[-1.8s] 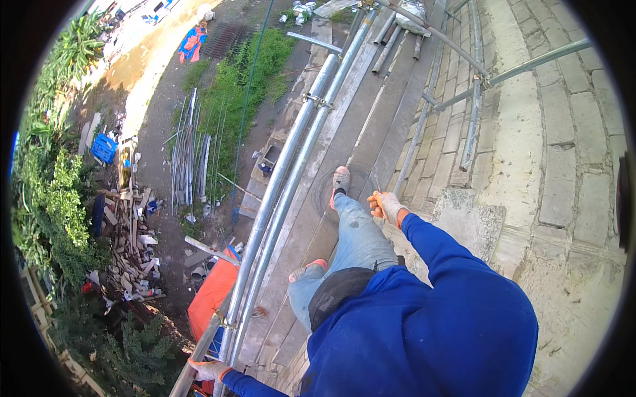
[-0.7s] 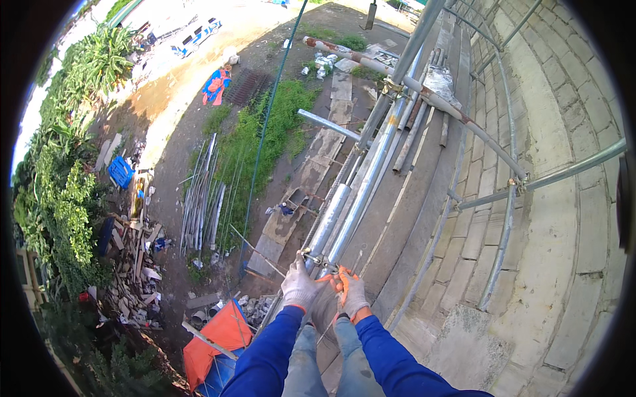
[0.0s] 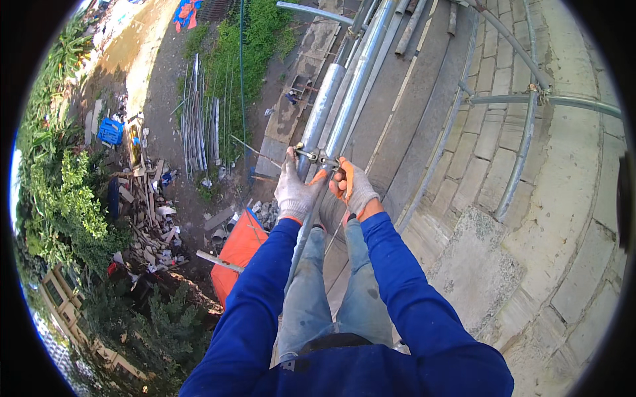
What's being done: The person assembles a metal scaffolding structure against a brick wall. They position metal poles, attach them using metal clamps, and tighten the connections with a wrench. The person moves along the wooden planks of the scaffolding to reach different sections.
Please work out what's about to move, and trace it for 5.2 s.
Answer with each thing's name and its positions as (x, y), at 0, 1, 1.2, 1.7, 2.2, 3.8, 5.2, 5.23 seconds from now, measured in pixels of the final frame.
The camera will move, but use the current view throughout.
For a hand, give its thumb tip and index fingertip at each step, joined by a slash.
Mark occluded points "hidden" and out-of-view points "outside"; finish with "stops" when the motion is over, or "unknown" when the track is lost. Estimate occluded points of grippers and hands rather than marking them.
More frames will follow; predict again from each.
metal wrench: (344, 177) (326, 188) (340, 188) (325, 181) (342, 191) (335, 220) (323, 166) (323, 167)
left hand: (325, 176)/(286, 148) (320, 178)/(274, 149) (322, 179)/(276, 150) (324, 179)/(276, 149) (325, 179)/(278, 151) (322, 176)/(279, 152) (301, 182)/(295, 175) (299, 180)/(294, 175)
right hand: (345, 163)/(340, 166) (329, 199)/(330, 193) (329, 196)/(331, 190) (325, 183)/(329, 178) (340, 210)/(339, 201) (324, 234)/(330, 222) (334, 152)/(327, 154) (333, 153)/(326, 156)

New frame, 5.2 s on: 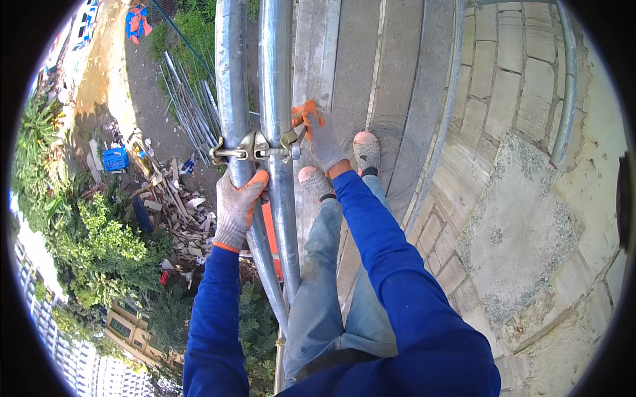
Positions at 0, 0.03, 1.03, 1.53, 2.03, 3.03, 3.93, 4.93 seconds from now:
metal wrench: (301, 136) (301, 138) (332, 190) (326, 169) (314, 166) (343, 184) (319, 159) (351, 84)
left hand: (269, 177)/(261, 168) (266, 176)/(258, 169) (279, 163)/(260, 161) (286, 186)/(232, 160) (289, 185)/(236, 161) (301, 179)/(248, 154) (296, 184)/(242, 160) (310, 173)/(265, 147)
right hand: (310, 112)/(303, 118) (309, 114)/(303, 121) (338, 189)/(316, 215) (323, 193)/(329, 190) (307, 165)/(311, 158) (332, 199)/(329, 211) (308, 169)/(313, 168) (356, 147)/(366, 157)

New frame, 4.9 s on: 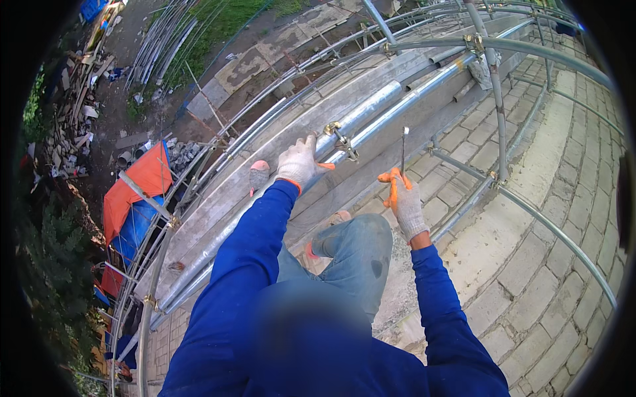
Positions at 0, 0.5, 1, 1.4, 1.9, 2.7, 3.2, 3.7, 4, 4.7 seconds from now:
metal wrench: (403, 157) (359, 91) (339, 93) (338, 91) (336, 84) (334, 89) (333, 107) (329, 113) (343, 106) (284, 134)
left hand: (333, 168)/(311, 135) (331, 146)/(308, 141) (327, 148)/(301, 147) (302, 139)/(282, 136) (300, 143)/(286, 145) (301, 144)/(291, 146) (303, 150)/(290, 151) (303, 151)/(292, 150) (302, 147)/(291, 148) (298, 148)/(270, 152)
right hand: (391, 174)/(380, 179) (371, 97)/(367, 91) (351, 92)/(354, 88) (349, 91)/(353, 87) (350, 86)/(355, 81) (349, 90)/(353, 88) (342, 104)/(341, 104) (338, 106)/(336, 105) (369, 94)/(350, 99) (265, 143)/(260, 142)

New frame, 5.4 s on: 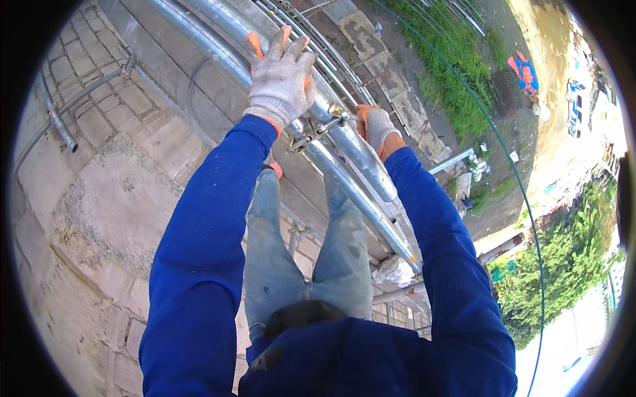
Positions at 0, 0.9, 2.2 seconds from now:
metal wrench: (353, 111) (305, 61) (386, 166)
left hand: (291, 80)/(302, 61) (294, 77)/(290, 39) (295, 78)/(300, 55)
right hand: (345, 115)/(347, 115) (292, 24)/(292, 21) (390, 178)/(393, 156)

